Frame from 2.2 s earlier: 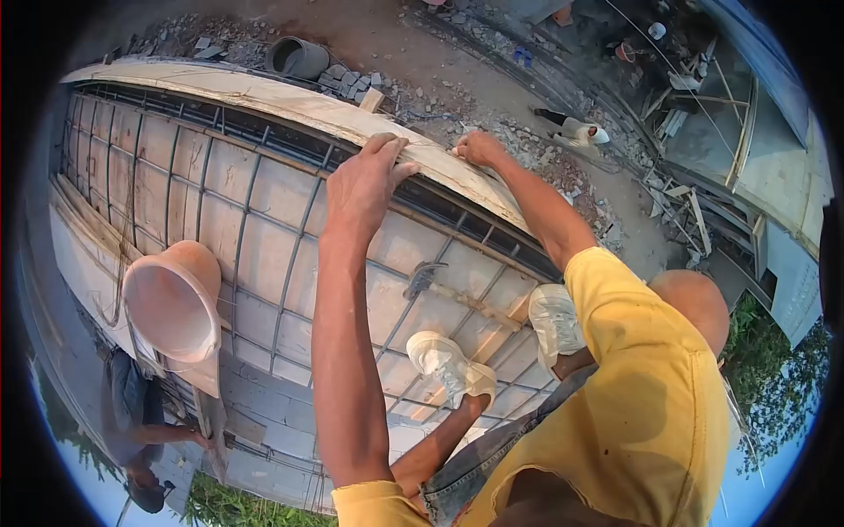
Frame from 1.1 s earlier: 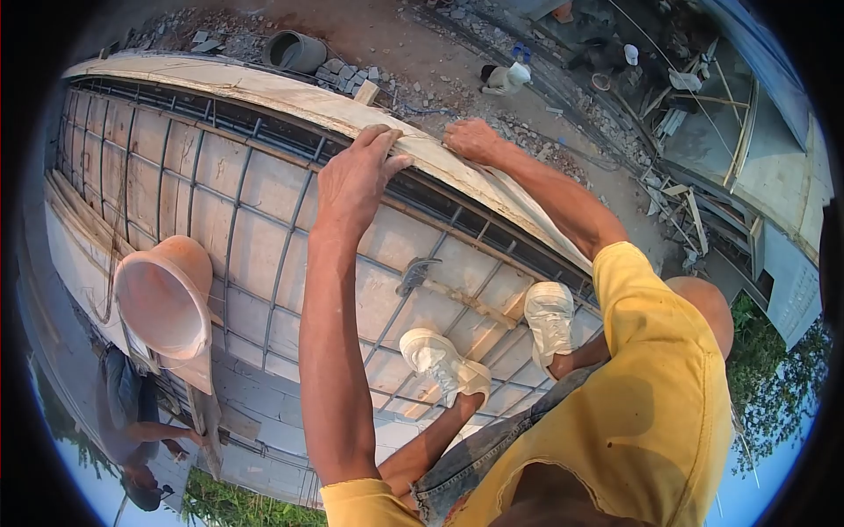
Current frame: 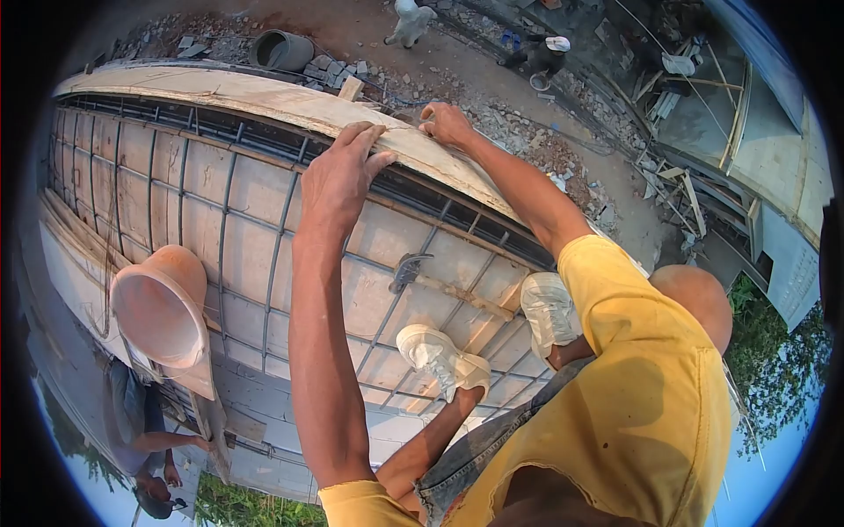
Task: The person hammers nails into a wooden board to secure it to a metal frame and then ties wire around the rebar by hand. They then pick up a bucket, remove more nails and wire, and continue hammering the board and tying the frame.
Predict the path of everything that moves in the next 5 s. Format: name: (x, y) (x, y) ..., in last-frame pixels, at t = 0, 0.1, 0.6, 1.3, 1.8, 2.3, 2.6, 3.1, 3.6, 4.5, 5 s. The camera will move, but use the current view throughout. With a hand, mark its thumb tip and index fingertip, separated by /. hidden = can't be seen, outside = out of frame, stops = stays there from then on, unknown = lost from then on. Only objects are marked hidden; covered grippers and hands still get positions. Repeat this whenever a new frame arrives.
claw hammer with wooden handle: (446, 289) (446, 289) (446, 289) (446, 289) (448, 283) (562, 148) (474, 134) (520, 69) (507, 76) (502, 135) (486, 135)
thin tie wire: (410, 124) (408, 125) (415, 134) (416, 147) (442, 177) (432, 179) (428, 173) (430, 176) (431, 175) (406, 195) (413, 184)
left hand: (390, 157)/(375, 129) (390, 156)/(375, 129) (388, 156)/(375, 130) (403, 150)/(375, 135) (432, 204)/(422, 197) (422, 210)/(423, 207) (421, 210)/(421, 207) (421, 212)/(424, 215) (418, 208)/(421, 210) (384, 200)/(378, 210) (387, 190)/(386, 207)
right hand: (423, 121)/(425, 118) (420, 124)/(422, 123) (426, 134)/(431, 132) (543, 303)/(522, 262) (488, 304)/(480, 283) (599, 215)/(593, 176) (497, 158)/(495, 130) (520, 124)/(525, 97) (506, 127)/(509, 101) (514, 153)/(510, 142) (504, 159)/(504, 138)

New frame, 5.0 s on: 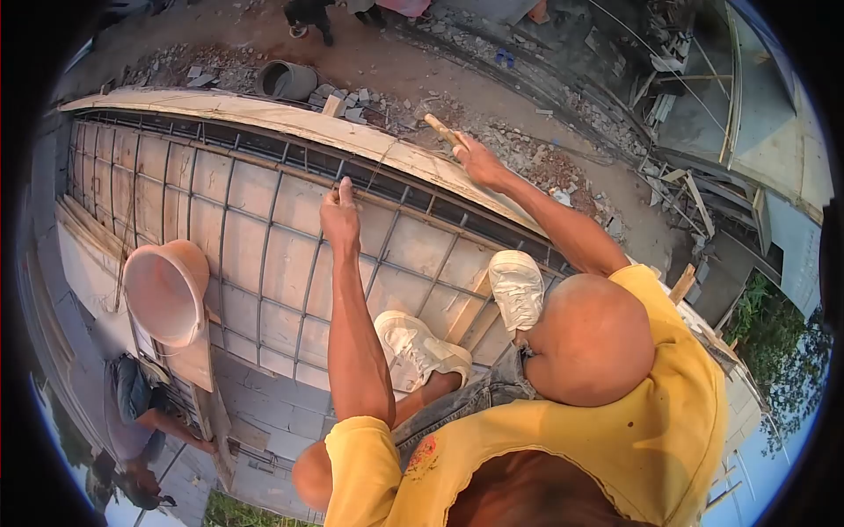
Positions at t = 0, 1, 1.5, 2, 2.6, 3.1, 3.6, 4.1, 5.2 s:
claw hammer with wooden handle: (442, 130) (470, 47) (499, 51) (465, 66) (436, 122) (444, 87) (493, 60) (478, 61) (485, 66)
right hand: (457, 148)/(459, 132) (466, 86)/(477, 67) (494, 83)/(509, 69) (467, 101)/(480, 84) (460, 136)/(458, 117) (458, 110)/(462, 95) (485, 85)/(495, 71) (471, 92)/(480, 79) (477, 89)/(487, 76)

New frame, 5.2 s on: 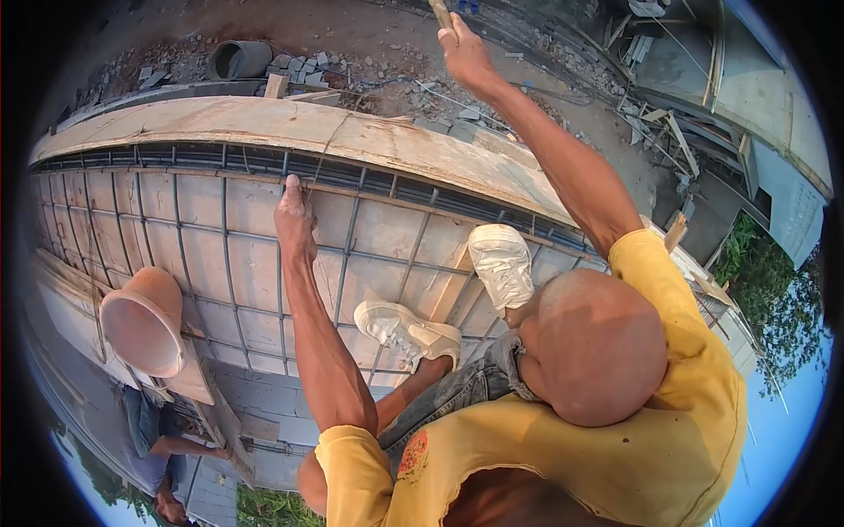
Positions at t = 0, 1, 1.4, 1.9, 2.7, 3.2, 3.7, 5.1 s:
claw hammer with wooden handle: (442, 16) (386, 94) (392, 73) (436, 94) (416, 266) stops
thin tie wire: (319, 169) (321, 161) (320, 165) (324, 187) (350, 218) (286, 272) (253, 239) (293, 295)
left hand: (291, 175)/(307, 195) (290, 173)/(303, 197) (289, 169)/(303, 191) (301, 210)/(318, 209) (331, 240)/(331, 217) (273, 314)/(277, 286) (210, 243)/(235, 216) (284, 331)/(288, 319)
right hand: (434, 44)/(446, 27) (408, 100)/(406, 75) (411, 98)/(411, 74) (461, 136)/(459, 108) (463, 284)/(440, 263) (461, 277)/(421, 261) (339, 164)/(313, 138) (303, 264)/(298, 256)

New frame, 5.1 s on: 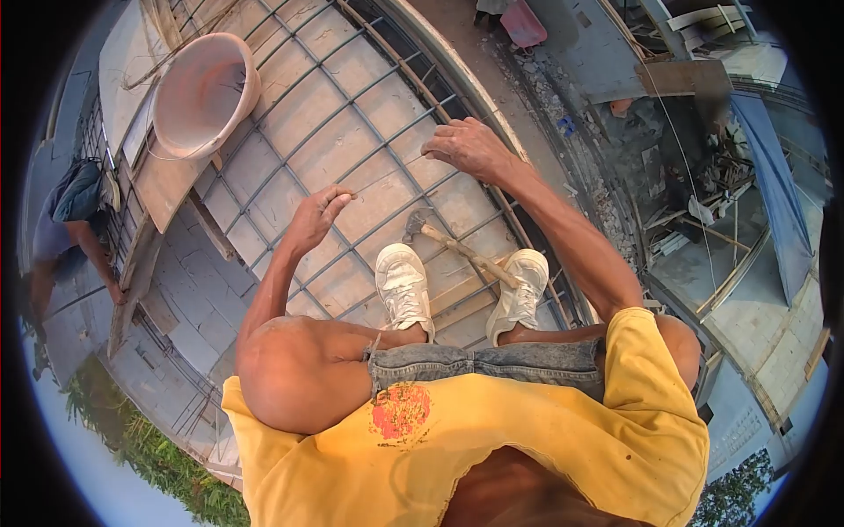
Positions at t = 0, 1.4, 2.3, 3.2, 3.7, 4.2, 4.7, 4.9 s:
thin tie wire: (389, 174) (399, 154) (396, 125) (393, 176) (416, 164) (443, 154) (426, 165) (413, 165)
left hand: (347, 196)/(350, 195) (362, 197)/(360, 168) (366, 179)/(371, 148) (391, 198)/(396, 194) (380, 206)/(381, 195) (379, 199)/(380, 187) (391, 197)/(392, 182) (388, 193)/(388, 177)
right hand: (430, 156)/(428, 150) (459, 130)/(466, 132) (441, 92)/(429, 89) (415, 165)/(411, 168) (471, 121)/(472, 126) (503, 116)/(491, 116) (465, 138)/(465, 143) (443, 147)/(444, 152)

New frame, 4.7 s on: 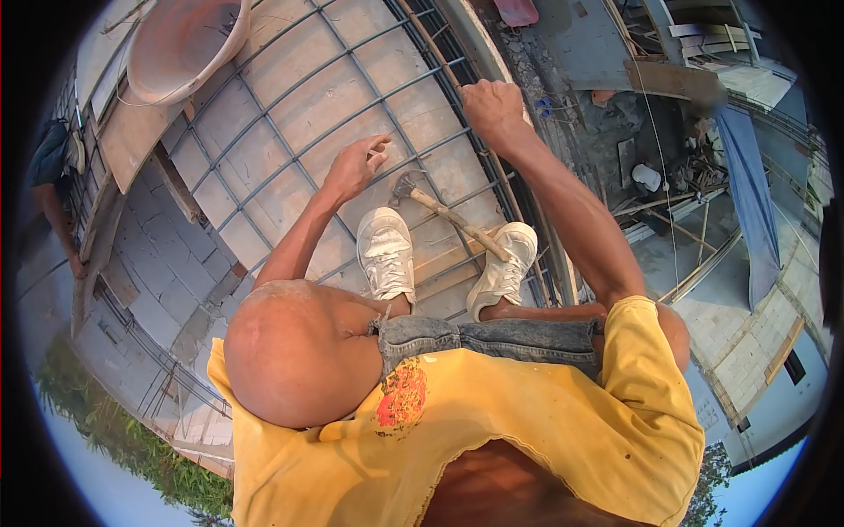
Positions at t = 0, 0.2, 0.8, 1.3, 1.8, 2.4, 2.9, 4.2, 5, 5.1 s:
thin tie wire: (429, 125) (413, 124) (386, 120) (386, 126) (394, 124) (391, 127) (397, 126) (406, 122) (385, 131) (390, 133)
left hand: (385, 156)/(386, 140) (382, 151)/(383, 134) (359, 148)/(354, 132) (359, 155)/(359, 149) (376, 142)/(379, 132) (374, 148)/(374, 139) (377, 151)/(371, 139) (381, 142)/(380, 135) (367, 141)/(363, 140) (376, 145)/(371, 145)
right hand: (475, 101)/(473, 107) (448, 109)/(447, 114) (431, 106)/(419, 109) (416, 111)/(410, 113) (413, 114)/(406, 115) (405, 118)/(398, 113) (425, 116)/(424, 118) (420, 117)/(424, 114) (413, 126)/(410, 128) (413, 125)/(411, 127)

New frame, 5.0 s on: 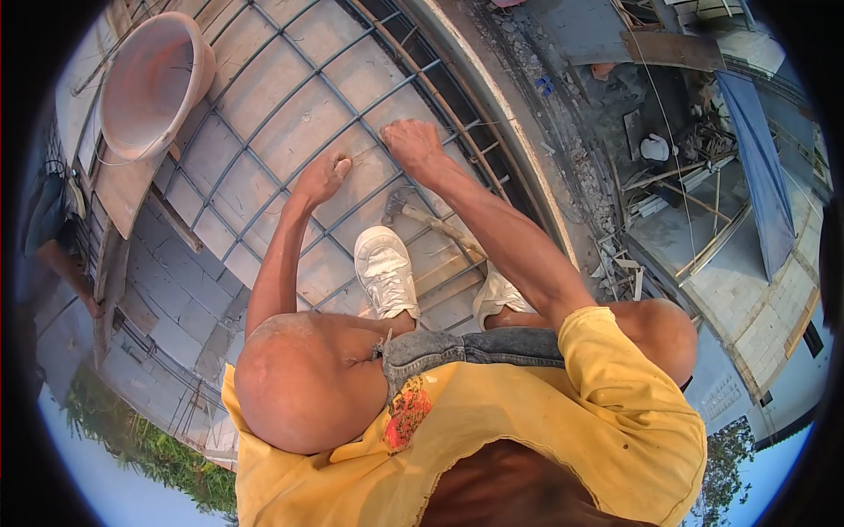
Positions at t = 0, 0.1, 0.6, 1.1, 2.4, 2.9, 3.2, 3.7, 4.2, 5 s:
thin tie wire: (367, 150) (372, 151) (409, 142) (380, 149) (366, 155) (370, 154) (362, 145) (406, 124) (400, 124) (415, 128)
left hand: (350, 163)/(347, 161) (358, 166)/(355, 165) (365, 171)/(364, 172) (345, 178)/(346, 175) (341, 179)/(343, 174) (340, 181)/(341, 174) (343, 162)/(341, 160) (409, 109)/(410, 101) (398, 135)/(397, 122) (400, 135)/(399, 132)
right hand: (394, 141)/(392, 143) (394, 140)/(393, 142) (486, 124)/(482, 118) (476, 92)/(475, 93) (404, 124)/(402, 126) (402, 128)/(402, 131) (372, 159)/(364, 155) (398, 132)/(392, 129) (409, 118)/(409, 117) (429, 138)/(433, 123)

